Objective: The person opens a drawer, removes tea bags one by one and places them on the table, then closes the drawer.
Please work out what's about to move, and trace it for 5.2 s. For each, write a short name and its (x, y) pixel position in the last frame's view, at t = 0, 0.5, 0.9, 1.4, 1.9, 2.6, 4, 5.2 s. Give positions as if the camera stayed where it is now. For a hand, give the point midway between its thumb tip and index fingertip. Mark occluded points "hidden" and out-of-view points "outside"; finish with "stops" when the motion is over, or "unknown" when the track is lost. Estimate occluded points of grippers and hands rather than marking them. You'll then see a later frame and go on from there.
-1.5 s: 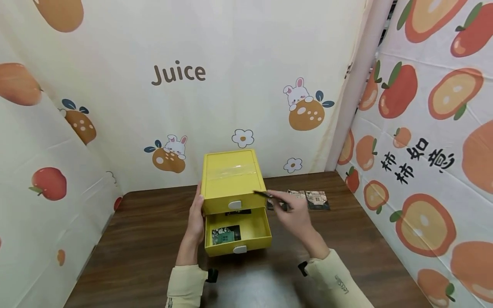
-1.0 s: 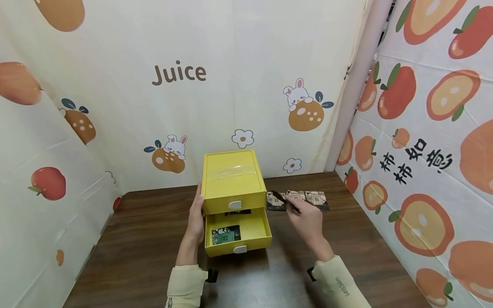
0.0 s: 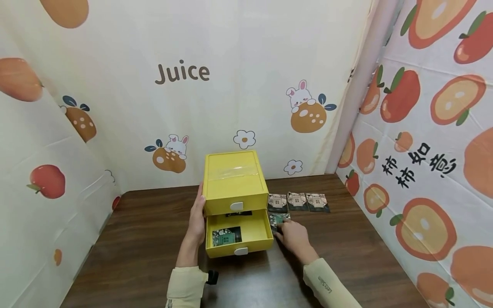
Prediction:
green tea bag: (239, 214) (239, 214) (239, 214) (239, 214) (235, 215) (233, 225) (264, 218) (298, 216)
right hand: (276, 232) (277, 230) (278, 213) (237, 229) (235, 224) (236, 223) (259, 217) (301, 220)

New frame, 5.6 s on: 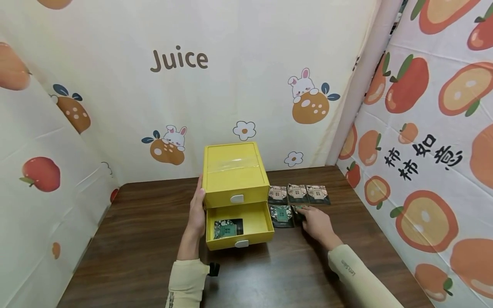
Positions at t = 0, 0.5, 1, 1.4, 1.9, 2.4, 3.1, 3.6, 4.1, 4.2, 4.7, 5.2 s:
green tea bag: (229, 228) (229, 228) (229, 228) (229, 228) (229, 228) (229, 228) (226, 228) (229, 223) (232, 219) (234, 219) (243, 217) (271, 208)
right hand: (302, 216) (300, 221) (300, 221) (300, 217) (286, 199) (246, 214) (223, 238) (231, 228) (232, 220) (233, 219) (243, 217) (270, 209)

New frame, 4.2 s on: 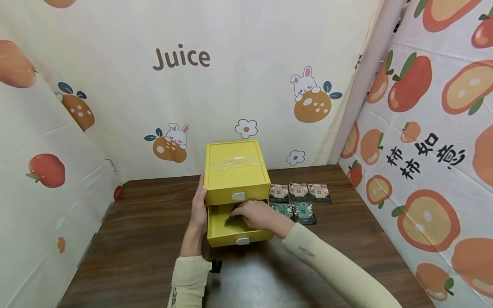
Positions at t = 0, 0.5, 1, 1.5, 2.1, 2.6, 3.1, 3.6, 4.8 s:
green tea bag: (235, 216) (244, 215) (271, 205) (314, 201) (321, 210) (323, 210) (323, 210) hidden (324, 209)
right hand: (234, 217) (245, 215) (271, 207) (311, 199) (326, 212) (321, 215) (320, 216) (308, 205) (246, 252)

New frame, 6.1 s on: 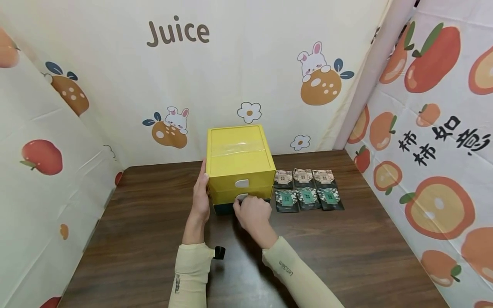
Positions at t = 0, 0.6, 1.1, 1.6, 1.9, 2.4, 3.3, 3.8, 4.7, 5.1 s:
dark blue drawer: (230, 209) (241, 208) (241, 207) (243, 215) (244, 219) (245, 223) stops
white and black tea bag: hidden hidden hidden hidden (230, 213) (230, 213) (228, 218) (228, 218) (245, 214) (282, 211)
right hand: (241, 208) (243, 220) (243, 220) (245, 236) (247, 245) (247, 255) (227, 223) (230, 220) (243, 215) (281, 210)

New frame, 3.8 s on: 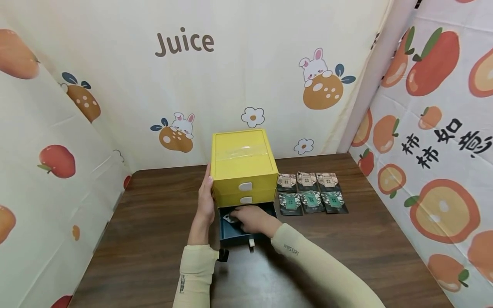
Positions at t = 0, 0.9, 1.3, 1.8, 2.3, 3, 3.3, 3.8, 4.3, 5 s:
white and black tea bag: (233, 220) (249, 216) (285, 213) (293, 218) (295, 224) stops
right hand: (235, 223) (247, 217) (284, 212) (299, 221) (293, 233) (288, 234) (290, 235) (288, 230) (273, 226) (238, 215)

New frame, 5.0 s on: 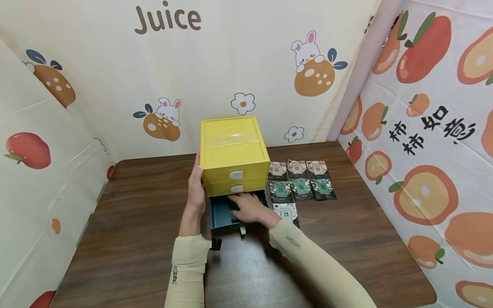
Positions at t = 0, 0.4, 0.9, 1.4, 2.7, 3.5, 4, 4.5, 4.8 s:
white and black tea bag: (241, 198) (241, 199) (239, 201) (240, 202) (260, 201) (305, 206) (305, 208) (307, 213) (307, 213)
right hand: (229, 205) (237, 205) (241, 207) (239, 203) (258, 202) (303, 204) (308, 209) (304, 221) (304, 220)

